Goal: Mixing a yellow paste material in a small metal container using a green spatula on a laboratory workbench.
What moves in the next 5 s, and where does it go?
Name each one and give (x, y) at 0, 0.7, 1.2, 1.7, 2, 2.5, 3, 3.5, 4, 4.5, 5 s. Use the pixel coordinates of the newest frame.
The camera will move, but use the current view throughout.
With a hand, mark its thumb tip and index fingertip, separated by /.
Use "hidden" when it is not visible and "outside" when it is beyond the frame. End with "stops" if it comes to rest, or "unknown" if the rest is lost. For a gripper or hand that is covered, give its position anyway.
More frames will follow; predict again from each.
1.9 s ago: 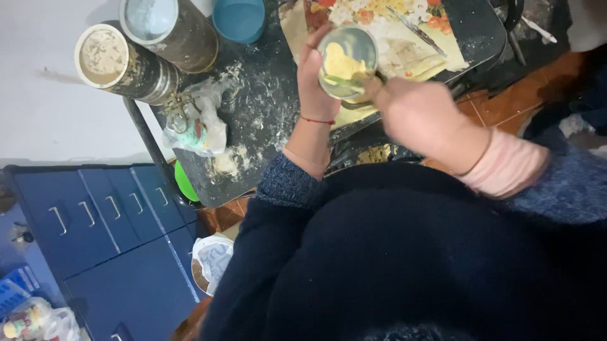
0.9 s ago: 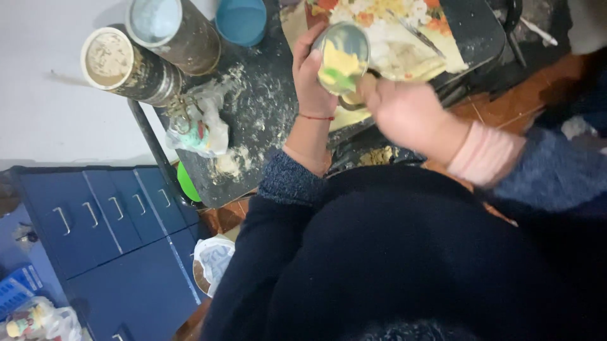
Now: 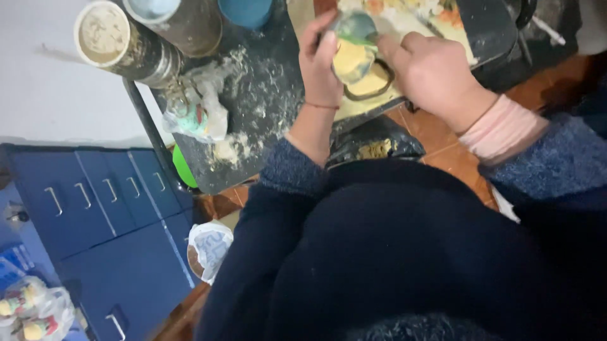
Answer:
small round mixing container: (352, 47) (353, 54) (312, 56) (339, 62) (337, 60) (318, 76) (274, 91) (262, 95) (260, 98) (265, 104) (265, 104)
green spatula: (365, 42) (361, 87) (402, 54) (376, 63) (396, 64) (373, 79) (306, 72) (255, 86) (254, 87) (260, 95) (260, 95)
dark oval mold with yellow paste: (370, 81) (370, 81) (370, 81) (370, 81) (370, 81) (370, 81) (370, 81) (370, 81) (370, 81) (370, 81) (400, 79)
left hand: (332, 37)/(334, 20) (321, 51)/(337, 25) (276, 53)/(292, 32) (305, 50)/(325, 40) (304, 47)/(330, 41) (285, 65)/(302, 53) (249, 105)/(250, 90) (244, 113)/(244, 101) (243, 113)/(242, 102) (280, 121)/(278, 114) (354, 103)/(349, 99)
right hand: (384, 64)/(380, 44) (368, 100)/(371, 102) (413, 69)/(410, 69) (397, 71)/(389, 58) (427, 66)/(406, 61) (384, 79)/(393, 90) (303, 85)/(301, 90) (280, 96)/(263, 91) (274, 121)/(266, 114) (390, 55)/(394, 54) (401, 88)/(397, 87)

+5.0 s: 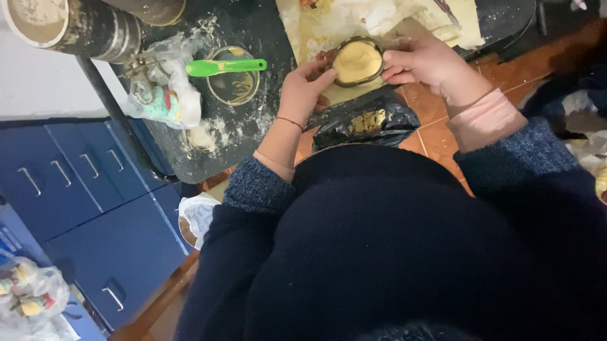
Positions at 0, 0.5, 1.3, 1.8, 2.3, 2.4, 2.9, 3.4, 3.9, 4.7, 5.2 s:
dark oval mold with yellow paste: (358, 63) (348, 72) (344, 73) (352, 40) (352, 43) (352, 44) (351, 47) (351, 46) (350, 47) (348, 52) (346, 54)
left hand: (333, 72)/(329, 66) (324, 75)/(322, 72) (320, 79)/(318, 71) (327, 48)/(324, 41) (327, 47)/(325, 44) (328, 48)/(325, 45) (327, 54)/(323, 48) (327, 57)/(322, 49) (326, 59)/(322, 52) (325, 61)/(321, 54) (324, 63)/(320, 57)
right hand: (387, 54)/(382, 52) (377, 68)/(374, 69) (372, 67)/(368, 68) (380, 35)/(376, 41) (381, 36)/(378, 42) (383, 36)/(379, 41) (380, 39)/(376, 44) (379, 42)/(375, 47) (377, 43)/(374, 46) (375, 43)/(371, 48) (374, 44)/(374, 53)

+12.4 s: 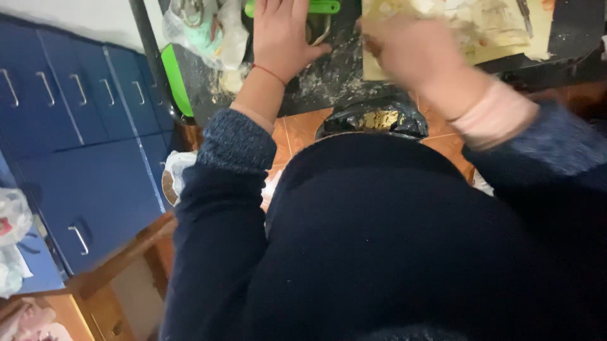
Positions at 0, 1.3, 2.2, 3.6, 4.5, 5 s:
dark oval mold with yellow paste: (376, 44) (412, 48) (418, 45) (423, 41) (426, 38) (429, 38)
right hand: (394, 40)/(374, 20) (441, 50)/(434, 54) (444, 50)/(434, 51) (444, 49)/(435, 49) stops

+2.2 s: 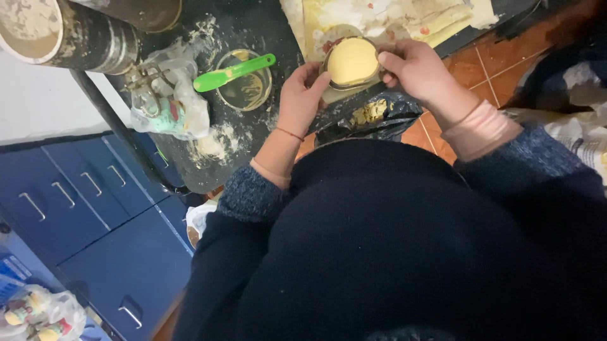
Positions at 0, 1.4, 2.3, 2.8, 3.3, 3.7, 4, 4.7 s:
small round mixing container: (244, 81) (244, 81) (244, 81) (244, 81) (244, 81) (244, 81) (244, 81) (262, 84)
green spatula: (235, 71) (235, 71) (235, 71) (235, 71) (235, 71) (235, 71) (235, 71) (260, 67)
dark oval mold with yellow paste: (353, 63) (352, 63) (351, 62) (352, 63) (354, 65) (353, 63) (353, 64) (341, 72)
left hand: (326, 73)/(323, 64) (326, 77)/(323, 67) (325, 76)/(324, 69) (326, 76)/(323, 68) (328, 79)/(323, 71) (325, 83)/(314, 71) (310, 104)/(297, 87) (283, 93)/(253, 50)
right hand: (382, 55)/(376, 57) (381, 54)/(375, 55) (380, 52)/(375, 54) (380, 52)/(375, 54) (381, 53)/(375, 55) (380, 50)/(385, 52) (356, 34)/(374, 36) (299, 92)/(277, 81)

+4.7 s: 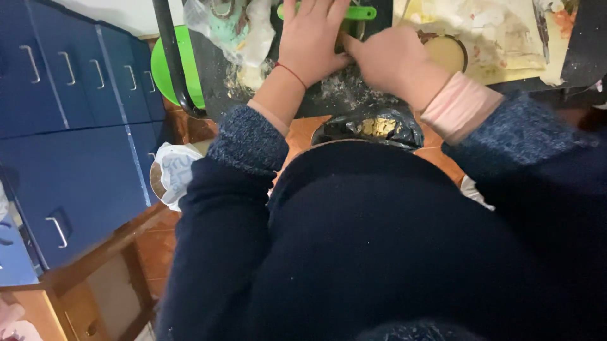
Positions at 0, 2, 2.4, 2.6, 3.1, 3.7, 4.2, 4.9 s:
small round mixing container: (340, 30) (322, 27) (324, 27) (327, 29) (327, 25) (311, 35) stops
green spatula: (347, 12) (329, 8) (325, 6) (327, 9) (327, 9) (311, 20) stops
left hand: (347, 54)/outside (337, 47)/outside (334, 45)/outside (335, 42)/outside (325, 38)/outside (375, 69)/(373, 16) (396, 60)/(392, 56) (399, 63)/(395, 57)
right hand: (363, 60)/(345, 40) (347, 61)/(327, 27) (353, 67)/(333, 27) (347, 72)/(334, 31) (349, 64)/(327, 27) (470, 61)/(464, 58) (450, 67)/(445, 64) (455, 68)/(449, 65)

